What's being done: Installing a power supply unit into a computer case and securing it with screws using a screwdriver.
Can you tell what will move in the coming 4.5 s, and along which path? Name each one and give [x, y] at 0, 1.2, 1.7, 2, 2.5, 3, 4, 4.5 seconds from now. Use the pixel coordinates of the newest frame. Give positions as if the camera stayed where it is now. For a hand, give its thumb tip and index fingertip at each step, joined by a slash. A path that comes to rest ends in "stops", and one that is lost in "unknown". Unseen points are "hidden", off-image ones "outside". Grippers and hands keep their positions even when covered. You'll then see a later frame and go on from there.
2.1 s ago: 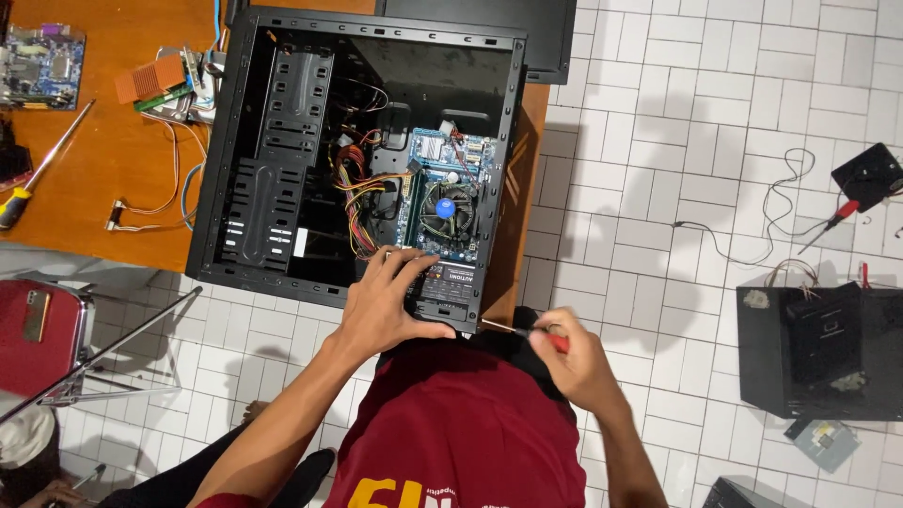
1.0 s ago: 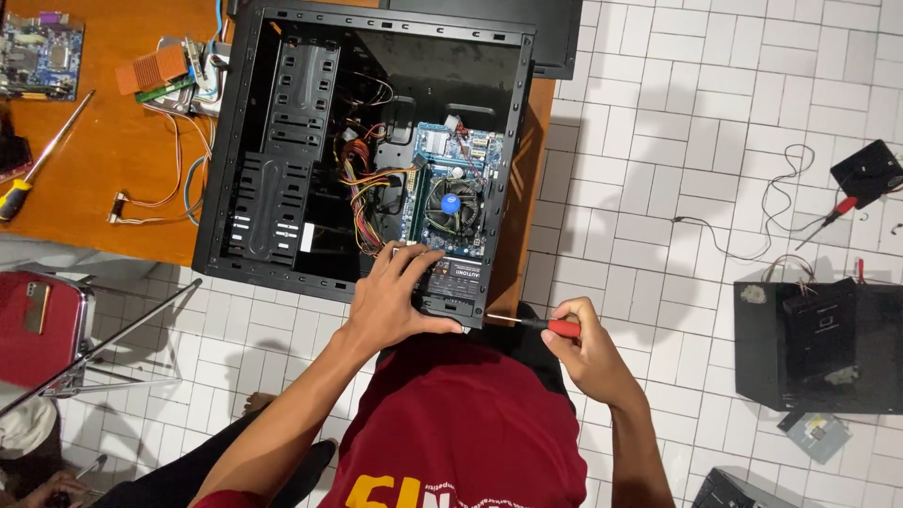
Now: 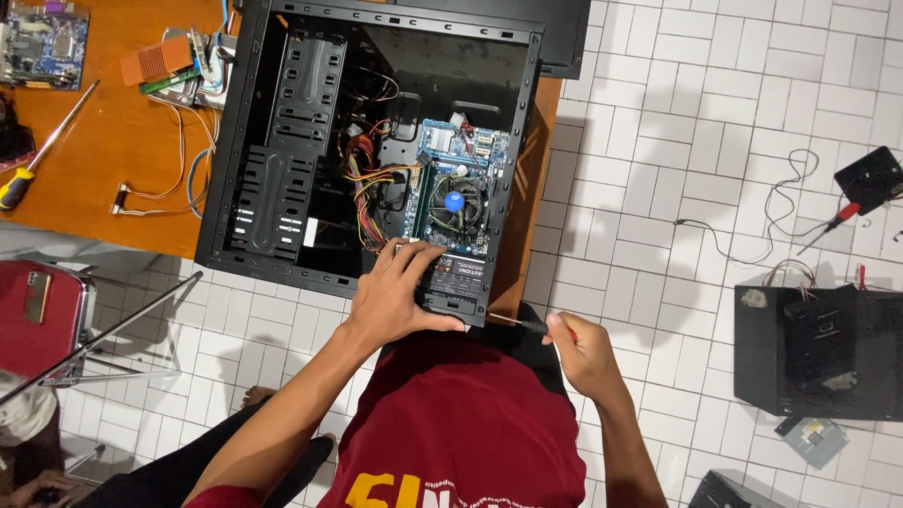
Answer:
red and black screwdriver: [536, 326] [541, 323] [543, 321] [542, 322] [541, 319] [538, 323] [533, 299] [490, 227]
left hand: [462, 324]/[446, 248] [466, 324]/[446, 249] [468, 323]/[449, 249] [469, 324]/[449, 248] [469, 323]/[449, 247] [468, 324]/[449, 246] [458, 305]/[448, 222] [405, 293]/[419, 239]
right hand: [552, 317]/[543, 340] [548, 331]/[552, 322] [548, 326]/[549, 331] [547, 324]/[548, 335] [540, 324]/[536, 330] [538, 325]/[536, 336] [532, 306]/[537, 315] [484, 237]/[482, 227]

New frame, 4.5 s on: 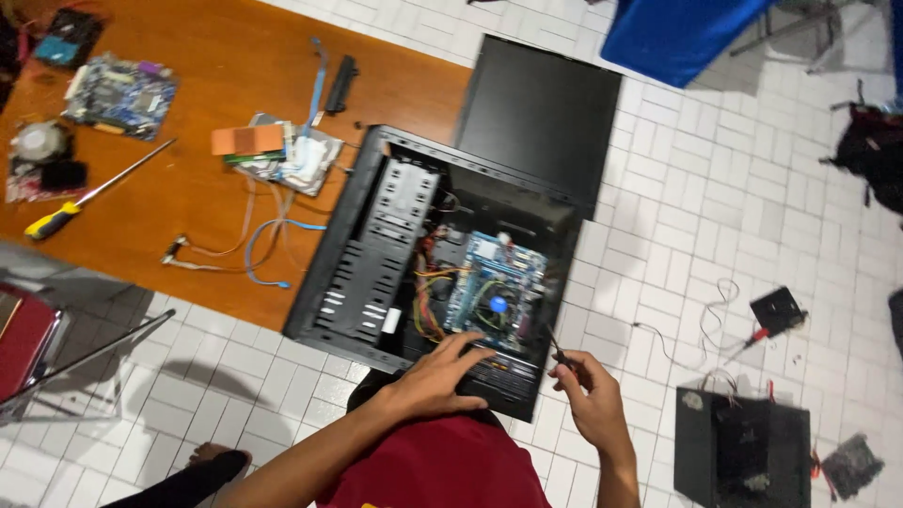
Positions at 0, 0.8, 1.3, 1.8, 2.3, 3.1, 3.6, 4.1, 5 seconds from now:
red and black screwdriver: [560, 357] [400, 294] [417, 296] [423, 301] [465, 328] [616, 378] [633, 390] [627, 381] [597, 385]
small metal screw: hidden hidden hidden hidden hidden [564, 333] [584, 345] [595, 350] [569, 363]
left hand: [483, 401]/[496, 353] [347, 254]/[346, 247] [353, 245]/[353, 247] [345, 244]/[347, 242] [327, 199]/[324, 191] [561, 327]/[565, 311] [583, 342]/[581, 327] [593, 349]/[589, 332] [540, 417]/[537, 333]
right hand: [555, 366]/[551, 354] [396, 302]/[394, 298] [407, 301]/[405, 298] [410, 301]/[411, 298] [462, 330]/[467, 310] [615, 387]/[620, 381] [633, 395]/[636, 389] [636, 387]/[629, 381] [597, 390]/[596, 385]

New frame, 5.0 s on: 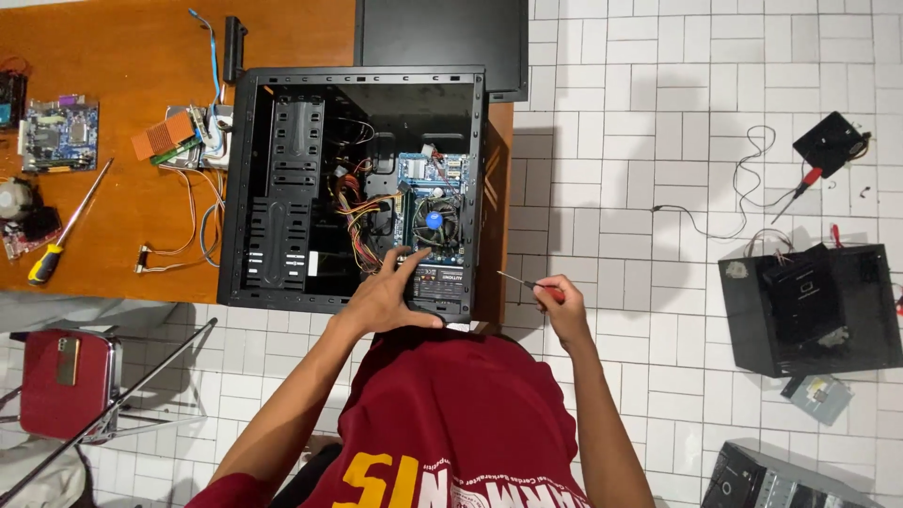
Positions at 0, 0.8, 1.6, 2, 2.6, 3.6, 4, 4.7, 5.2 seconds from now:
red and black screwdriver: [533, 285] [514, 279] [516, 276] [512, 283] stops
right hand: [532, 290]/[533, 285] [515, 285]/[515, 280] [519, 278]/[521, 279] [516, 282]/[519, 281] [519, 268]/[519, 290] [519, 268]/[518, 292] [517, 269]/[519, 297] [510, 283]/[517, 281] [509, 277]/[514, 279]

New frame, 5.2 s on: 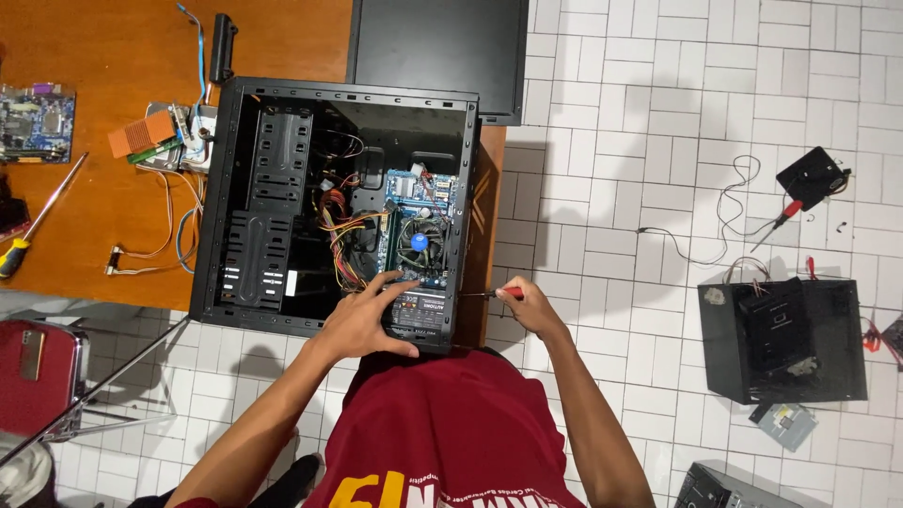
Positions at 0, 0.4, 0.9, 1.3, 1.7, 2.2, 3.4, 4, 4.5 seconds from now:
right hand: [495, 294]/[500, 295] [497, 297]/[495, 300] [498, 295]/[497, 304] [497, 299]/[494, 303] [498, 296]/[497, 304] [502, 296]/[499, 304] [505, 296]/[507, 307] [506, 309]/[504, 309] [506, 308]/[504, 306]

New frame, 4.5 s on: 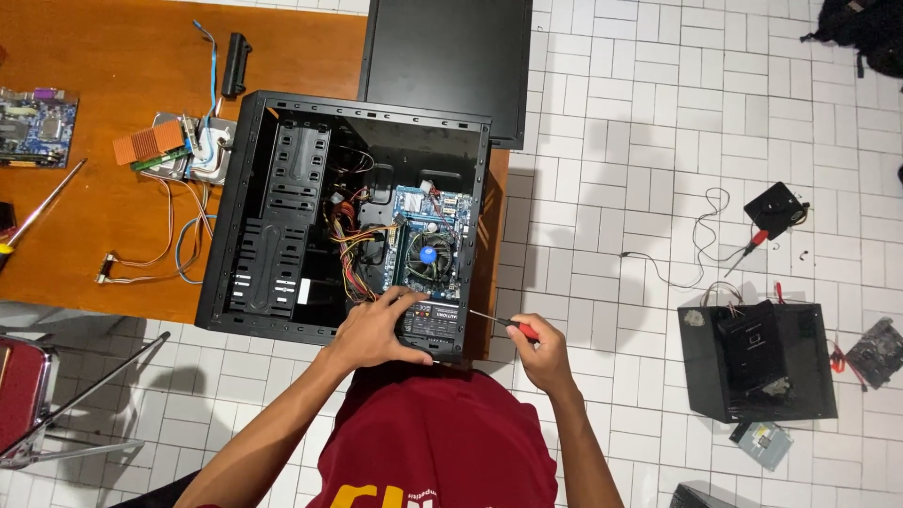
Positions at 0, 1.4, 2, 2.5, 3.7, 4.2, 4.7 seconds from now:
red and black screwdriver: [508, 323] [506, 313] [456, 277] [314, 267] [308, 255] [251, 242] [313, 267]
small metal screw: hidden hidden hidden hidden hidden [267, 229] [305, 244]
left hand: [428, 364]/[426, 299] [430, 366]/[428, 302] [291, 288]/[294, 286] [233, 277]/[234, 268] [237, 228]/[238, 225] [256, 224]/[264, 216] [304, 247]/[307, 237]
right hand: [508, 327]/[506, 325] [510, 324]/[503, 323] [438, 285]/[436, 275] [312, 279]/[311, 265] [303, 262]/[304, 251] [246, 249]/[246, 236] [313, 276]/[314, 261]

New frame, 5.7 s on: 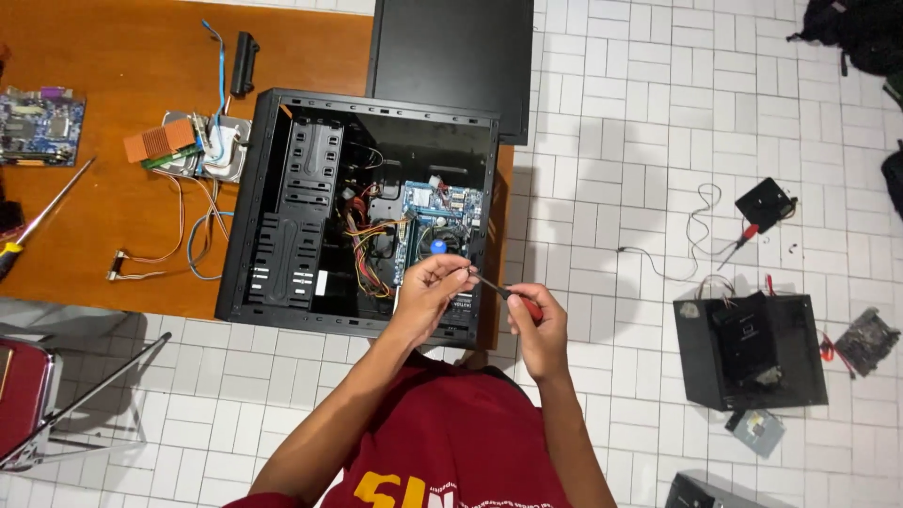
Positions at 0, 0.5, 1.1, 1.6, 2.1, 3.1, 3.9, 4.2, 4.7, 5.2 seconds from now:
red and black screwdriver: [506, 294] [509, 291] [544, 308] [510, 339] stops
small metal screw: [471, 271] [475, 272] [509, 292] hidden hidden hidden hidden hidden hidden hidden
left hand: [464, 275]/[466, 263] [468, 274]/[469, 261] [459, 306]/[441, 263] [462, 357]/[455, 283] [464, 352]/[454, 279] [468, 347]/[456, 276] stops
right hand: [511, 300]/[504, 294] [513, 295]/[504, 290] [544, 317]/[541, 310] [513, 344]/[510, 336] [512, 348]/[508, 340] [511, 344]/[507, 336] [511, 336]/[508, 347] [510, 339]/[512, 335] stops

